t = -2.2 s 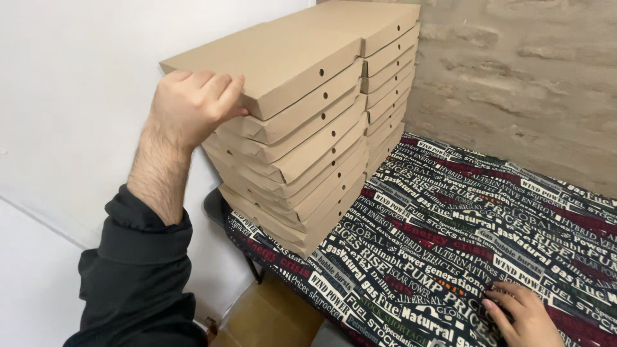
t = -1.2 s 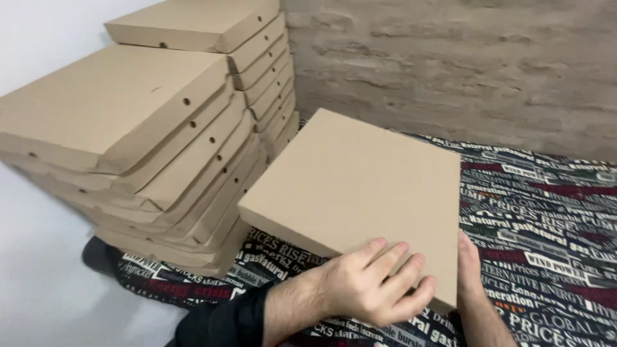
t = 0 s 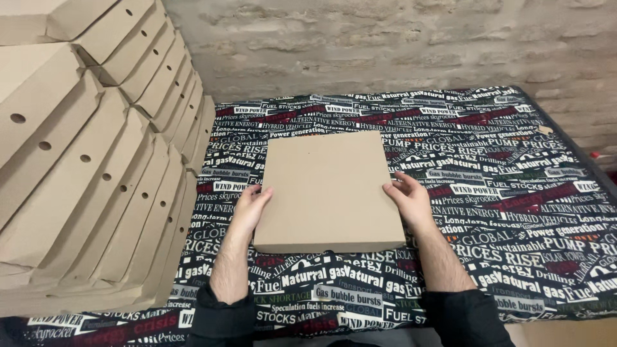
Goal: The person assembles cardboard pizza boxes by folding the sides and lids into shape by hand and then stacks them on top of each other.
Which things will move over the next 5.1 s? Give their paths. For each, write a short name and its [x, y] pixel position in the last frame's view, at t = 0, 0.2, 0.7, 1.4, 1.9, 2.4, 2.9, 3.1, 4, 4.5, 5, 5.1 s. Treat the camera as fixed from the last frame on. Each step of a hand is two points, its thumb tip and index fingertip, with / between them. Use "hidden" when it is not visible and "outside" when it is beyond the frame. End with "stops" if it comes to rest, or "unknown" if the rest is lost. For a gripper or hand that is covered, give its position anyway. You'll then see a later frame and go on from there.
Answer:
brown cardboard pizza box lid: [328, 191] [330, 185] [328, 181] [473, 101] [500, 106] [496, 171] stops
brown cardboard pizza box base: hidden hidden hidden [325, 193] [328, 190] [328, 174] [333, 143] [345, 148] [358, 141] [361, 145] [342, 177] [335, 164]
left hand: [273, 188]/[260, 188] [271, 189]/[258, 184] [266, 190]/[252, 177] [258, 188]/[250, 181] [271, 199]/[259, 194] [270, 193]/[262, 193] [287, 189]/[281, 184] [304, 197]/[271, 173] [323, 220]/[320, 214] [285, 196]/[281, 195] [265, 187]/[267, 179] [259, 184]/[260, 177]
right hand: [384, 188]/[397, 174] [386, 184]/[398, 171] [387, 183]/[399, 169] [531, 131]/[582, 112] [470, 140]/[478, 128] [416, 162]/[413, 164] [372, 179]/[377, 167] [381, 176]/[388, 168] [382, 173]/[390, 166] [407, 168]/[412, 163] [438, 162]/[404, 159] [441, 164]/[399, 157]

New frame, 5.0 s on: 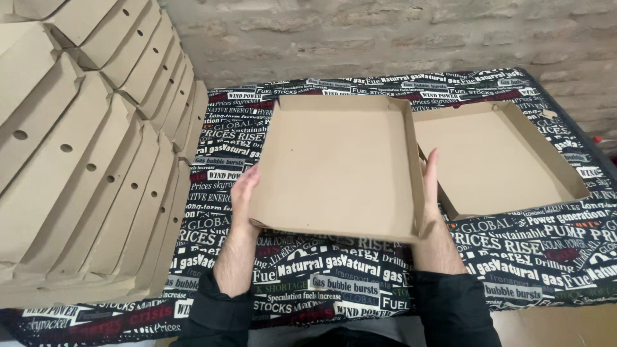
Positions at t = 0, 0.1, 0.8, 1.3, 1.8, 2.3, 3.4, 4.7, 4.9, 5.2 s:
brown cardboard pizza box base: [339, 166] [332, 153] [355, 126] [353, 125] [353, 144] [346, 186] [343, 155] [364, 127] [361, 125] [354, 129]
left hand: [260, 177]/[262, 168] [254, 173]/[255, 166] [322, 205]/[306, 187] [327, 210]/[325, 207] [263, 179]/[269, 177] [264, 175]/[262, 176] [217, 173]/[259, 163] [317, 201]/[310, 196] [320, 205]/[314, 199] [321, 212]/[317, 208]
right hand: [439, 150]/[404, 147] [442, 151]/[399, 144] [388, 166]/[393, 159] [383, 165]/[389, 158] [416, 155]/[410, 153] [439, 138]/[402, 130] [407, 148]/[408, 151] [401, 161]/[407, 154] [399, 160]/[404, 155] [398, 160]/[402, 155]

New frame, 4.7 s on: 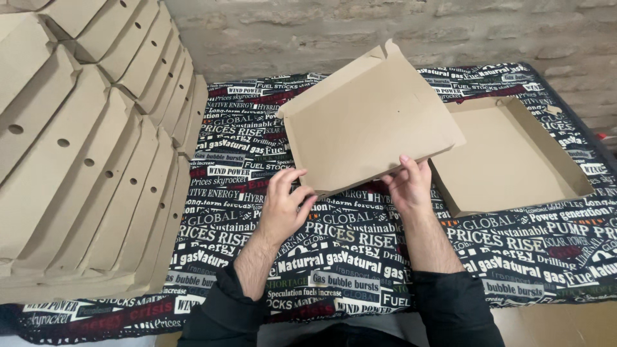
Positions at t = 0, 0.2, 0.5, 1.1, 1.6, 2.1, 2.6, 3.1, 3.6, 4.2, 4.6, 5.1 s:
brown cardboard pizza box lid: [507, 155] [507, 155] [507, 155] [507, 155] [507, 155] [507, 155] [507, 155] [507, 155] [481, 153] [346, 147] [343, 129] [379, 128]
brown cardboard pizza box base: [366, 121] [364, 119] [355, 124] [352, 120] [345, 132] [278, 136] [289, 130] [288, 123] stops
left hand: [317, 197]/[311, 191] [320, 201]/[314, 195] [322, 208]/[318, 204] [326, 218]/[330, 212] [287, 176]/[264, 171] [257, 174]/[261, 175] [281, 174]/[291, 183] [309, 196]/[296, 180] [314, 201]/[315, 197] [300, 176]/[300, 178] [280, 178]/[281, 176] [314, 172]/[287, 158]
right hand: [403, 157]/[409, 149] [401, 156]/[406, 150] [399, 155]/[403, 151] [397, 154]/[400, 151] [417, 148]/[413, 145] [368, 167]/[371, 147] [348, 181]/[350, 157] [360, 181]/[357, 163] [423, 177]/[420, 171] [316, 205]/[316, 194] [404, 162]/[395, 166] [398, 164]/[404, 157]

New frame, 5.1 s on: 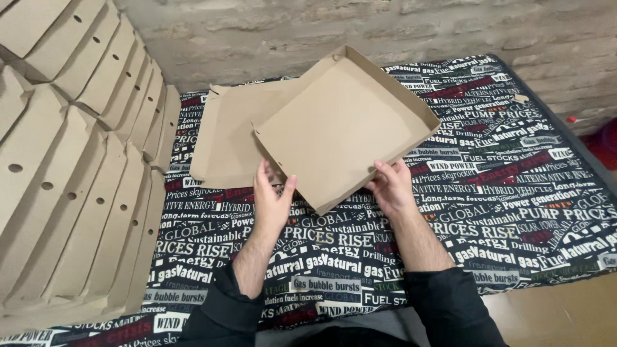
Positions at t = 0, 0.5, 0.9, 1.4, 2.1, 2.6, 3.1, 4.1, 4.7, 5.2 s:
brown cardboard pizza box lid: [345, 129] [356, 121] [356, 118] [342, 138] [335, 121] [356, 117] [353, 115] [328, 140] [332, 129] [335, 126]
left hand: [291, 176]/[264, 164] [324, 203]/[317, 198] [324, 204]/[323, 200] [240, 167]/[263, 165] [270, 171]/[269, 168] [319, 199]/[306, 185] [319, 203]/[320, 200] [255, 174]/[257, 170] [274, 177]/[271, 168] [285, 174]/[278, 165]
right hand: [375, 162]/[381, 154] [382, 160]/[389, 153] [377, 159]/[387, 151] [412, 141]/[405, 138] [434, 155]/[392, 135] [388, 161]/[391, 156] [384, 159]/[389, 152] [449, 142]/[393, 125] [376, 167]/[384, 153] [372, 163]/[387, 149]

